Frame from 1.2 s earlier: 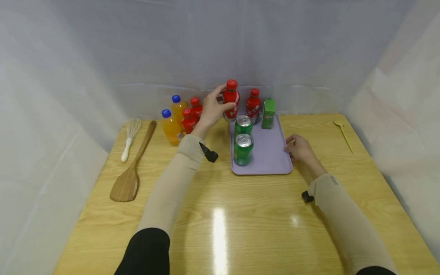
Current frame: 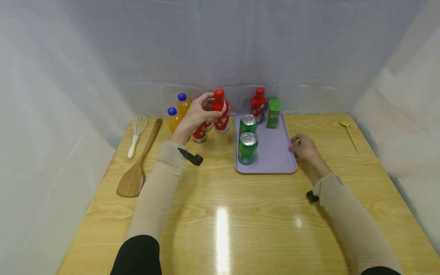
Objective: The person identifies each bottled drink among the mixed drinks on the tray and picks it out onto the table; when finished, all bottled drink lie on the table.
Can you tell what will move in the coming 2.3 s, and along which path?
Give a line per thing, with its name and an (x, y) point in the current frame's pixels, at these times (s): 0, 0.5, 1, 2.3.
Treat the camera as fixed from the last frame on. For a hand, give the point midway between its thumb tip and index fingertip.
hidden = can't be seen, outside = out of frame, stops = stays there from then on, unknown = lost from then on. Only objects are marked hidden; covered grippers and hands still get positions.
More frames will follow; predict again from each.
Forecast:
red drink bottle: (221, 112) (216, 121) (216, 124) (218, 126)
left hand: (215, 105) (212, 115) (211, 118) (213, 105)

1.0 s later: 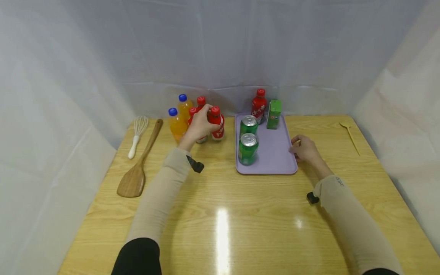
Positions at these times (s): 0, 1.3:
left hand: (212, 119) (214, 105)

